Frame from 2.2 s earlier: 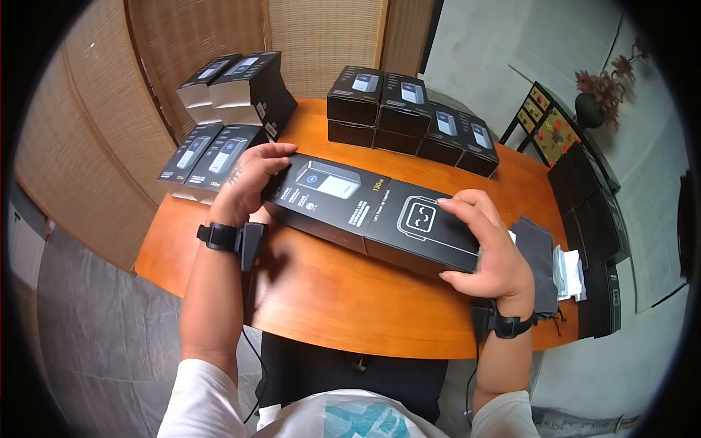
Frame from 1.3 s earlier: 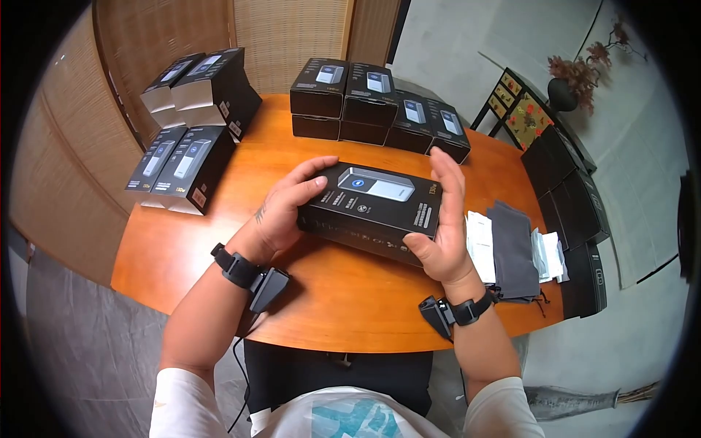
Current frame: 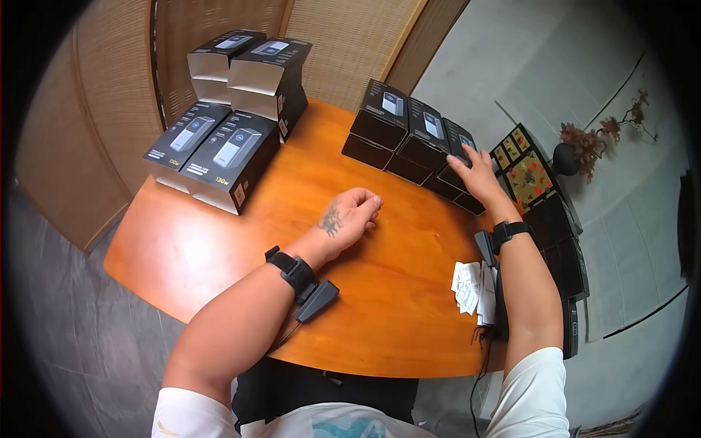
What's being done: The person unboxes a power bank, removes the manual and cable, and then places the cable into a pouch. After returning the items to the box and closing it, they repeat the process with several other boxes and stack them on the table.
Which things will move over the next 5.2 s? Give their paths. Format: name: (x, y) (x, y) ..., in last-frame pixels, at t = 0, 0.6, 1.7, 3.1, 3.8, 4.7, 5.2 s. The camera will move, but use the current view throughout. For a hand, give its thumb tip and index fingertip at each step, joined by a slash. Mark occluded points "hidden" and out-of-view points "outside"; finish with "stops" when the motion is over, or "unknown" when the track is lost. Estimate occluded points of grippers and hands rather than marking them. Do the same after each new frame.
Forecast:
black inner box with smiley logo: hidden hidden hidden (407, 235) (388, 263) (389, 287) (387, 287)
left hand: (379, 198)/(381, 206) (382, 202)/(382, 211) (376, 205)/(378, 213) (389, 216)/(389, 179) (382, 195)/(386, 202) (396, 255)/(404, 230) (335, 225)/(358, 221)
right hand: (449, 158)/(464, 146) (442, 161)/(450, 138) (464, 179)/(477, 153) (404, 270)/(436, 225) (503, 254)/(485, 212) (419, 313)/(421, 291) (418, 317)/(419, 292)

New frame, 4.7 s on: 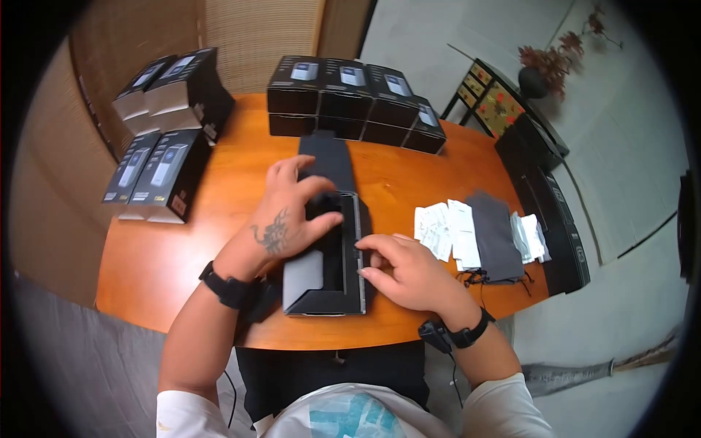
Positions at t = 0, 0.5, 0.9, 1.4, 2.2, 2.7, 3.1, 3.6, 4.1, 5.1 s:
small white paper card: (432, 228) (432, 228) (430, 227) (431, 233) (327, 273) (327, 278) (327, 278) (327, 278) (327, 278) hidden
white folded paper manual: (463, 233) (463, 233) (463, 233) (463, 233) (463, 233) (463, 233) (466, 231) (463, 229) (335, 247) (336, 258)
left hand: (327, 217)/(327, 188) (258, 205)/(278, 194) (273, 196)/(284, 190) (277, 195)/(286, 189) (286, 199)/(293, 194) (287, 199)/(294, 195) (290, 199)/(296, 194) (288, 200)/(294, 196) (290, 200)/(296, 195) (295, 204)/(301, 197)
right hand: (367, 273)/(363, 248) (368, 278)/(363, 249) (434, 250)/(434, 227) (434, 249)/(430, 219) (324, 255)/(324, 234) (482, 247)/(472, 235) (477, 264)/(471, 250) (477, 252)/(473, 243) (368, 288)/(364, 275) (337, 296)/(336, 262)

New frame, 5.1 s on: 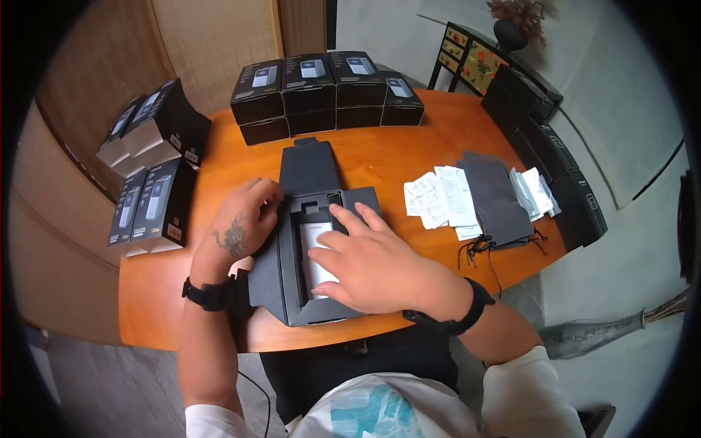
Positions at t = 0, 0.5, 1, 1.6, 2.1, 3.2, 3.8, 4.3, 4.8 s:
gray drawstring pouch: (495, 199) (495, 199) (511, 194) (358, 202) (346, 239) (346, 239) (371, 215) (222, 156) (297, 146)
cable in white wrapper: hidden (534, 190) (534, 190) (534, 190) (529, 190) (304, 188) (360, 148) (388, 120) (392, 119)
left hand: (273, 208)/(276, 199) (268, 207)/(274, 199) (273, 207)/(276, 195) (296, 227)/(302, 214) (307, 252)/(346, 238) (285, 205)/(289, 181) (328, 310)/(342, 304) (151, 143)/(159, 111) (270, 169)/(263, 153)
right hand: (327, 290)/(320, 256) (505, 227)/(500, 209) (548, 192)/(541, 181) (473, 210)/(472, 188) (539, 192)/(543, 193) (330, 196)/(332, 156) (373, 147)/(370, 136) (399, 127)/(397, 118) (397, 130)/(398, 117)

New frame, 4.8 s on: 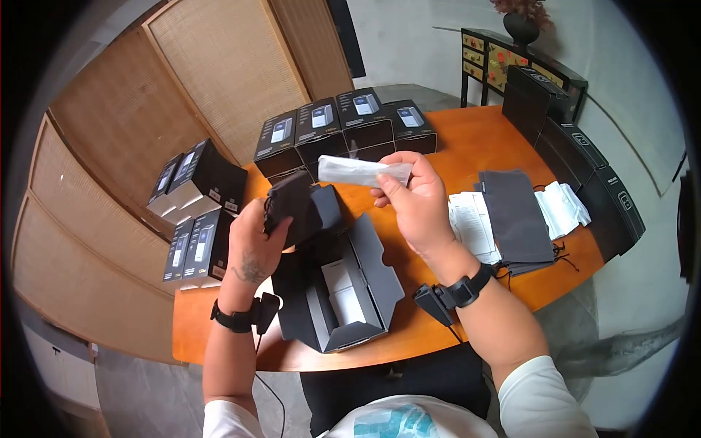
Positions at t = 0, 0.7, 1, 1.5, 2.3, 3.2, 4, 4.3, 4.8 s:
gray drawstring pouch: (294, 206) (287, 241) (287, 237) (289, 233) (340, 183) (374, 174) (353, 218) (329, 230) (323, 213)
cable in white wrapper: (364, 172) (328, 208) (326, 219) (318, 217) (386, 167) hidden hidden hidden hidden
left hand: (281, 223)/(273, 211) (296, 251)/(292, 233) (292, 248)/(291, 235) (295, 249)/(295, 230) (343, 158)/(329, 172) (372, 103)/(382, 130) (344, 201)/(344, 183) (313, 191)/(328, 173) (311, 236)/(311, 219)
right hand: (379, 176)/(380, 163) (366, 209)/(364, 196) (367, 212)/(365, 199) (355, 221)/(350, 210) (387, 181)/(400, 169) (414, 175)/(402, 136) (369, 198)/(360, 177) (370, 216)/(353, 220) (343, 222)/(343, 194)

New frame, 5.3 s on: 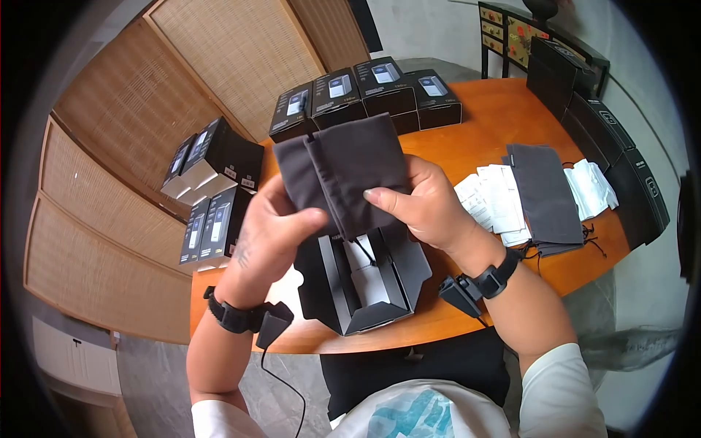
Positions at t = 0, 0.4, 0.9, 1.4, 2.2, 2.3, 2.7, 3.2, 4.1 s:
black inner box with smiley logo: (365, 276) (365, 276) (365, 276) (365, 276) (365, 279) (368, 275) (371, 271) (372, 266) (330, 256)
gray drawstring pouch: (344, 175) (347, 212) (353, 245) (372, 277) (363, 279) (363, 279) hidden hidden hidden
left hand: (325, 208)/(326, 168) (328, 219)/(337, 203) (343, 262)/(337, 217) (365, 304)/(372, 273) (307, 263)/(313, 256) (307, 255)/(313, 236) (341, 222)/(327, 198) (335, 224)/(337, 200) (303, 220)/(323, 206)
right hand: (370, 194)/(360, 177) (374, 198)/(360, 196) (382, 208)/(363, 224) (380, 189)/(369, 188) (349, 225)/(352, 235) (349, 236)/(353, 242) (356, 227)/(358, 230) (378, 216)/(386, 202) (350, 305)/(327, 267)

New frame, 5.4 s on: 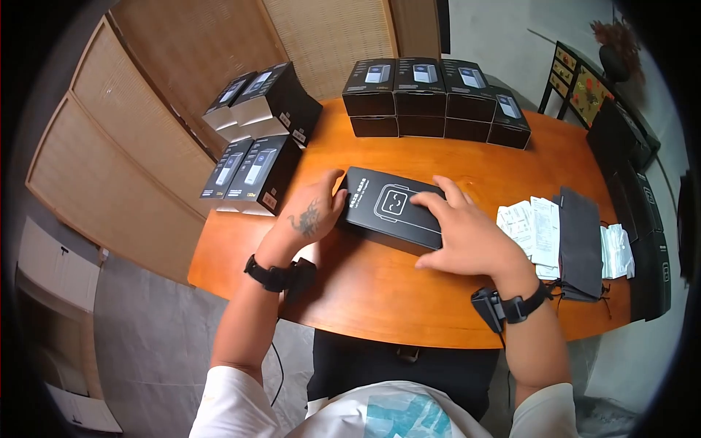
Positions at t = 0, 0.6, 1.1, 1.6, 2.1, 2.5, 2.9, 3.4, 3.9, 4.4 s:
black inner box with smiley logo: (396, 210) (394, 211) (436, 186) (436, 183) (438, 184) (439, 189) hidden hidden hidden hidden
black printed power bank box sleeve: (263, 173) (266, 173) (336, 175) (349, 162) (352, 168) (366, 177) (410, 187) (409, 186) (494, 100) (510, 94)
left hand: (339, 192)/(334, 171) (242, 196)/(246, 192) (338, 158)/(341, 156) (308, 152)/(302, 145) (306, 156)/(309, 157) (314, 155)/(322, 150) (361, 173)/(361, 159) (371, 182)/(364, 159) (356, 165)/(366, 155) (348, 165)/(356, 162)
right hand: (427, 256)/(418, 200) (427, 253)/(422, 194) (460, 226)/(465, 168) (450, 230)/(463, 173) (464, 225)/(467, 167) (461, 231)/(462, 167) (423, 228)/(448, 150) (430, 230)/(442, 161) (513, 145)/(526, 103) (503, 106)/(529, 101)

